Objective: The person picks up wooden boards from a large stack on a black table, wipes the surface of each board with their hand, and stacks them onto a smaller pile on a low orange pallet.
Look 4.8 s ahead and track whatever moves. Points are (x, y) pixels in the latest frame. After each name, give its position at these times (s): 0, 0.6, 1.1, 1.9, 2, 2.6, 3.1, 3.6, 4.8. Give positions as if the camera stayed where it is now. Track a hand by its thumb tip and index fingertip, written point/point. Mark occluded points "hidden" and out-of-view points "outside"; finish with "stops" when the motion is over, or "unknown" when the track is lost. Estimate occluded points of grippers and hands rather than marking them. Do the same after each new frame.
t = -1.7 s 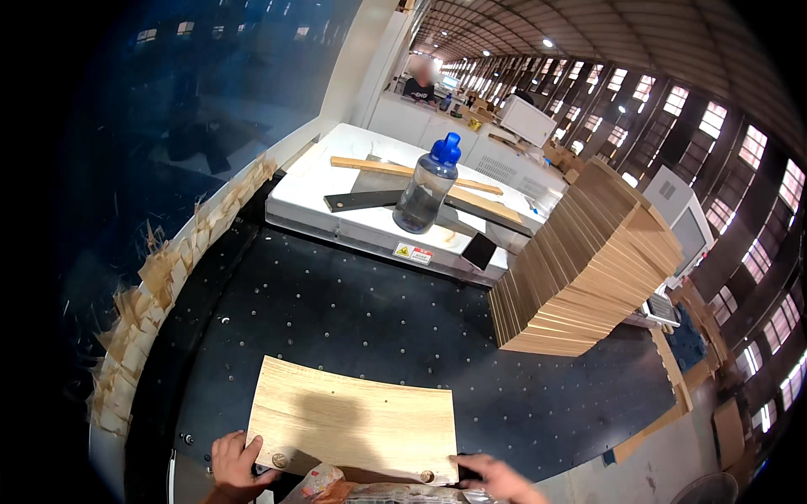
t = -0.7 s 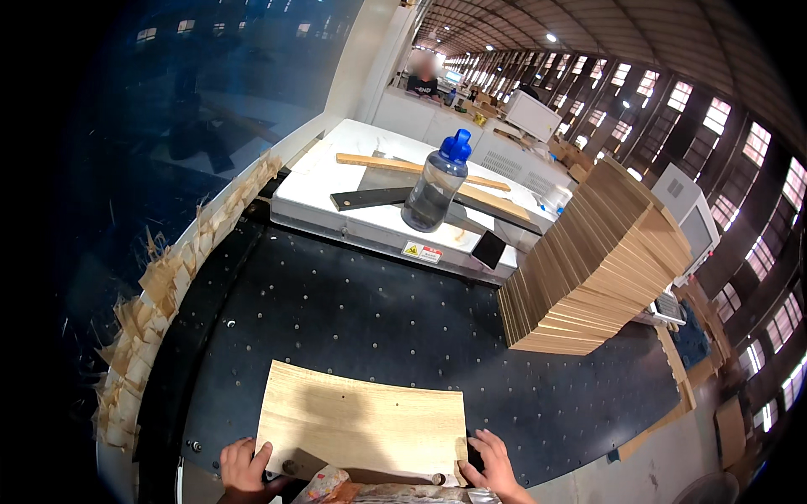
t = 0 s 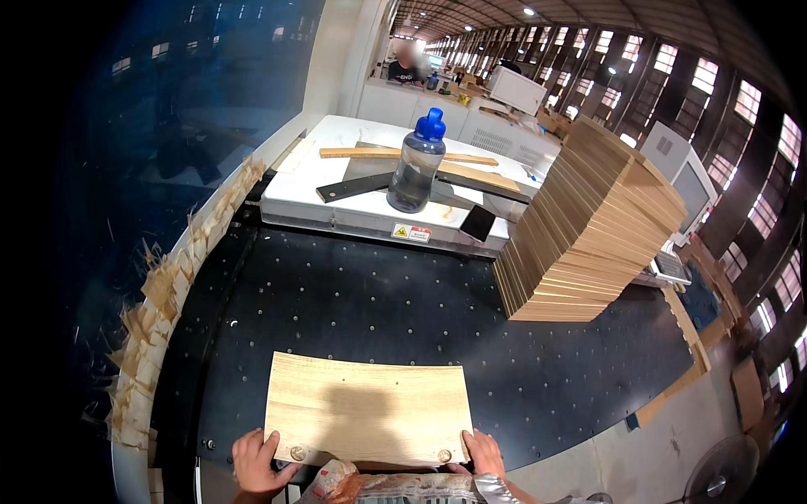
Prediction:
left hand: (296, 468)/(273, 439) (278, 457)/(273, 438) (277, 456)/(271, 436) (277, 449)/(269, 431) (279, 449)/(271, 431) (285, 458)/(276, 439) (269, 429)/(260, 417) (281, 412)/(272, 417) (344, 298)/(334, 277)
right hand: (450, 465)/(468, 433) (454, 461)/(467, 434) (456, 458)/(468, 432) (460, 451)/(468, 431) (461, 450)/(469, 431) (468, 452)/(475, 439) (474, 437)/(482, 428) (462, 428)/(474, 427) (502, 235)/(490, 226)

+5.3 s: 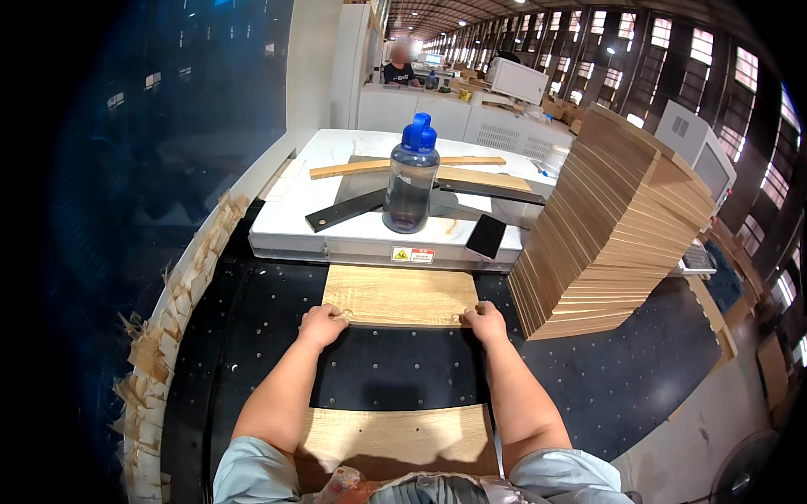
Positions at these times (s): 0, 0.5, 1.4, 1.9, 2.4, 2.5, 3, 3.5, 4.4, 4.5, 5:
light wooden board with drilled holes: (400, 296) (400, 366) (416, 455) (390, 477) stops
plain light wooden board: (661, 146) (661, 146) (661, 146) (649, 143) (634, 136) (635, 138) (575, 195) (370, 361) (377, 382) (374, 380) (376, 388)
left hand: (343, 324)/(334, 316) (290, 375)/(284, 377) (393, 406)/(384, 369) (427, 424)/(411, 413) (425, 424)/(412, 412) (426, 424)/(412, 413) (395, 385)/(403, 354) (263, 431)/(280, 378) (234, 373)/(250, 356) (230, 370)/(245, 353) (219, 367)/(257, 360)
right hand: (466, 311)/(477, 305) (497, 373)/(496, 371) (519, 411)/(523, 384) (667, 165)/(665, 147) (664, 164)/(670, 146) (667, 167)/(674, 150) (586, 261)/(570, 213) (432, 427)/(407, 404) (506, 384)/(492, 364) (505, 388)/(490, 366) (521, 386)/(502, 367)

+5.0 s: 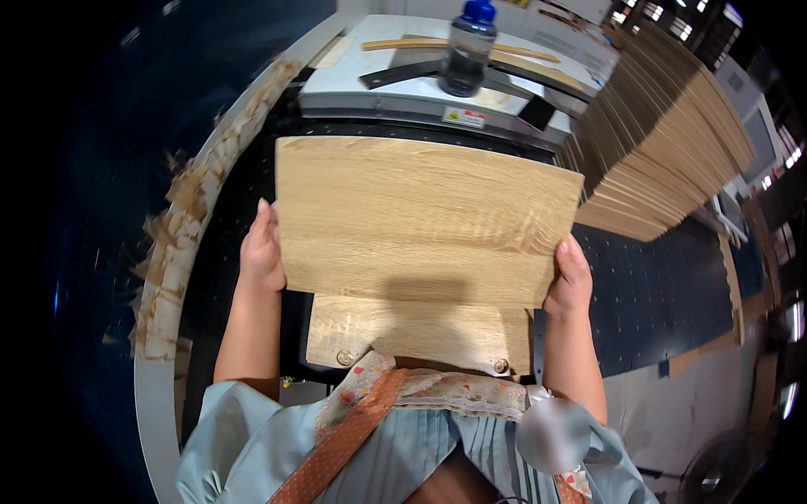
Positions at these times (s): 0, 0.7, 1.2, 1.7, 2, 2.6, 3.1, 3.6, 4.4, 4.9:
plain light wooden board: (422, 220) (408, 216) (405, 224) (421, 216) (441, 228) (437, 197) (456, 195) (505, 205) (413, 172) (386, 161)
left hand: (263, 200)/(304, 193) (268, 186)/(326, 183) (298, 190)/(327, 181) (292, 210)/(302, 170) (265, 187)/(301, 173) (261, 177)/(305, 179) (314, 198)/(325, 187) (411, 256)/(413, 213) (384, 180)/(396, 173) (350, 158)/(361, 157)
right hand: (564, 241)/(547, 221) (566, 241)/(550, 225) (561, 241)/(544, 227) (566, 224)/(554, 200) (599, 230)/(566, 209) (584, 208)/(548, 212) (585, 213)/(585, 194) (554, 253)/(549, 212) (472, 245)/(455, 210) (573, 341)/(579, 326)

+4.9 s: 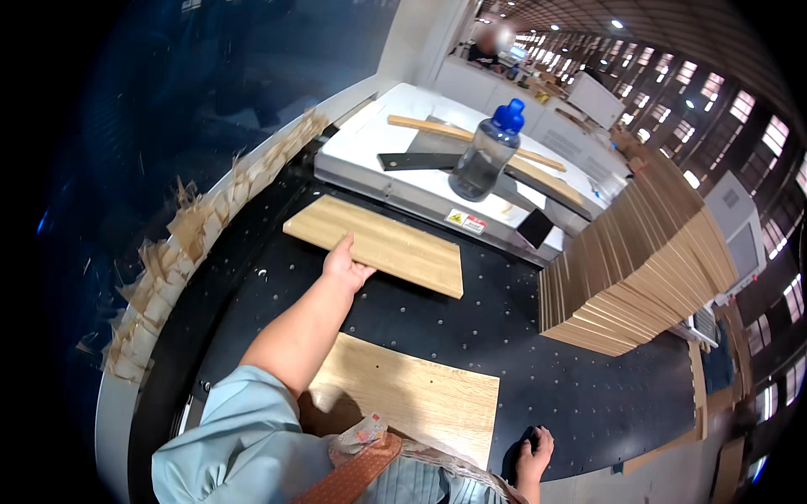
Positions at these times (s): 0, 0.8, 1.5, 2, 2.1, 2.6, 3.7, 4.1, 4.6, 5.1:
light wooden board with drilled holes: (403, 398) (403, 398) (403, 398) (403, 398) (403, 398) (403, 398) (403, 398) (397, 404) (403, 402) (467, 446)
plain light wooden board: (381, 244) (357, 227) (337, 212) (337, 210) (337, 210) hidden (292, 197) hidden hidden hidden
right hand: (527, 441)/(535, 428) (529, 438)/(534, 431) (530, 439)/(536, 430) (530, 438)/(532, 434) (531, 438)/(532, 432) (533, 439)/(536, 433) (553, 425)/(551, 418) (499, 416)/(524, 401) (484, 439)/(487, 425) (522, 497)/(519, 492)

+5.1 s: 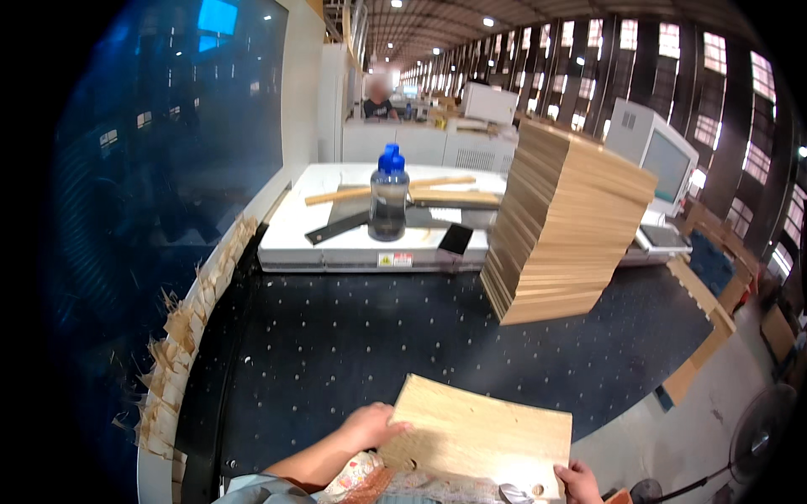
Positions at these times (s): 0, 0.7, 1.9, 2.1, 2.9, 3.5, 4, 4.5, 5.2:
light wooden board with drilled holes: hidden (489, 383) (465, 389) stops
light wooden board with drilled holes: (479, 444) (478, 416) (475, 418) (471, 413) (455, 416) stops
left hand: (410, 426)/(394, 419) (396, 401)/(385, 368) (365, 403)/(358, 373) (369, 403)/(361, 372) (388, 417)/(383, 383) stops
right hand: (560, 469)/(556, 466) (555, 445)/(565, 408) (507, 430)/(524, 368) (501, 430)/(508, 389) (508, 421)/(515, 386) (508, 429)/(514, 395) (508, 428)/(512, 393) (509, 424)/(512, 390) (508, 431)/(514, 396)

